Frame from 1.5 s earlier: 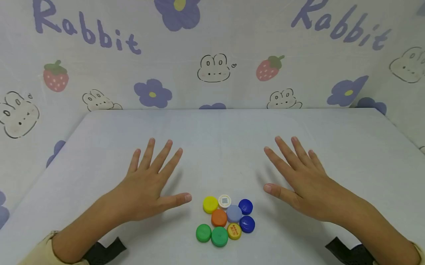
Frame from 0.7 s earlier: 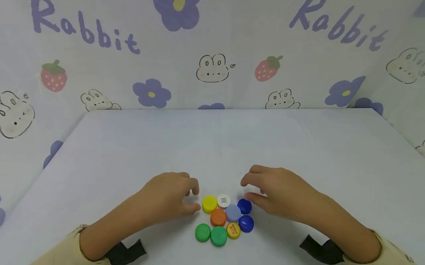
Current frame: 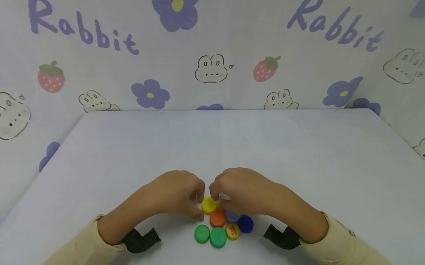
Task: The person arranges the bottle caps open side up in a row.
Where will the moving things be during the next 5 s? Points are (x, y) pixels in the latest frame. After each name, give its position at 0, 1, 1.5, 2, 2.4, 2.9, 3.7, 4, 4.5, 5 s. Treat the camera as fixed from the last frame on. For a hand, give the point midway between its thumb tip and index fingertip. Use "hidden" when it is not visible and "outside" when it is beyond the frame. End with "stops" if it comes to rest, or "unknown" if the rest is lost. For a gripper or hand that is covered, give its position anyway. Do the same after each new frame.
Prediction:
plain yellow bottle cap: (209, 205) (208, 204) (207, 186) (207, 171) (209, 172) (206, 176) (203, 177) stops
left hand: (205, 204) (209, 200) (210, 185) (211, 170) (211, 171) (209, 175) (208, 175) (208, 175) (216, 182) (219, 197)
right hand: (223, 200) (217, 201) (213, 184) (214, 164) (217, 166) (217, 173) (214, 174) (215, 174) (230, 188) (232, 194)

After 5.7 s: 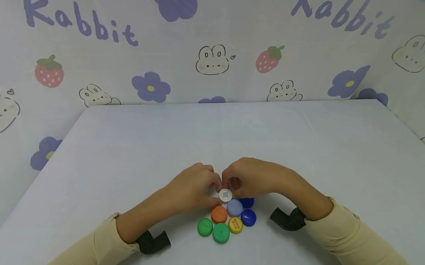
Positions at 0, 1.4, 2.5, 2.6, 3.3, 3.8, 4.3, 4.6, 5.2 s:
white bottle cap: (225, 195) (222, 175) (218, 147) (218, 150) (217, 169) stops
left hand: (223, 193) (221, 173) (218, 151) (220, 152) (218, 168) stops
right hand: (232, 190) (228, 174) (221, 150) (222, 153) (222, 168) (225, 169) stops

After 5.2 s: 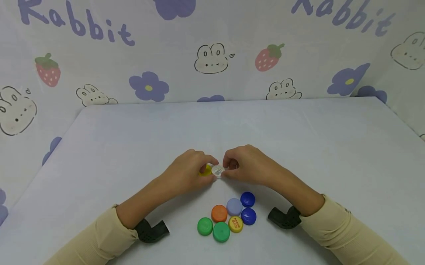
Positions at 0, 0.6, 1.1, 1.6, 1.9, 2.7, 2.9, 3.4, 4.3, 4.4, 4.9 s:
light blue bottle cap: (234, 206) (234, 206) (234, 206) (233, 206) (232, 203) (229, 176) (226, 169) (222, 161) (228, 164) (229, 166) (235, 171)
left hand: (219, 168) (229, 183) (232, 204) (232, 205) (232, 202) (230, 176) (230, 169) (227, 161) (231, 161) (232, 162) (236, 167)
right hand: (227, 169) (241, 186) (239, 201) (239, 203) (237, 202) (234, 175) (232, 166) (227, 157) (232, 161) (233, 164) (238, 171)

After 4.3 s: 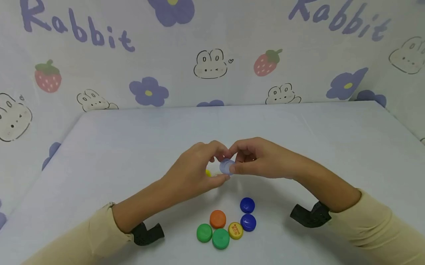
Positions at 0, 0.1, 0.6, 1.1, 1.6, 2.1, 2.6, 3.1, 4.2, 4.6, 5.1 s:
light blue bottle cap: (227, 167) (228, 170) (234, 175) (232, 176) stops
orange bottle cap: (218, 219) (218, 219) (218, 219) (218, 219) (218, 219) (218, 219) (218, 219) (217, 218) (217, 218) (216, 214) (219, 190)
left hand: (230, 164) (231, 165) (236, 171) (233, 172) (231, 172) (223, 174) (212, 208) (216, 211) (216, 214) (215, 211) (220, 188)
right hand: (231, 164) (232, 167) (238, 175) (236, 175) (234, 176) (238, 175) (231, 206) (224, 212) (225, 215) (222, 212) (223, 188)

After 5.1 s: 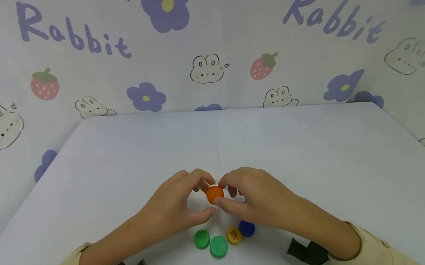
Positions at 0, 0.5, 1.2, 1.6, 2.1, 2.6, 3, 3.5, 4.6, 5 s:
orange bottle cap: (215, 195) (212, 189) (214, 198) (215, 198) (231, 183) (242, 176) (244, 177) (242, 179) stops
left hand: (218, 192) (214, 184) (215, 193) (215, 194) (231, 181) (241, 173) (242, 174) (242, 175) (238, 184) (235, 216)
right hand: (221, 193) (220, 187) (219, 186) (220, 194) (236, 181) (246, 175) (247, 177) (245, 177) (247, 180) (242, 215)

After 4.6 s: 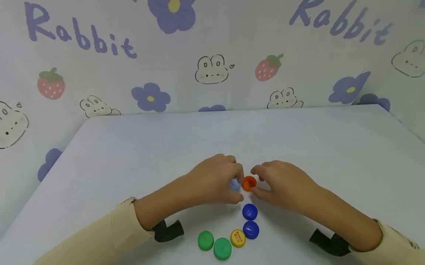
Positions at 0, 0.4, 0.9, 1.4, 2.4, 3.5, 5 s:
yellow bottle cap with red print: (238, 238) (238, 238) (238, 238) (240, 236) (240, 208) (250, 191) (264, 182)
left hand: (242, 186) (240, 218) (237, 228) (236, 229) (239, 204) (251, 188) (259, 179)
right hand: (252, 182) (246, 217) (242, 231) (240, 230) (241, 206) (252, 176) (264, 180)

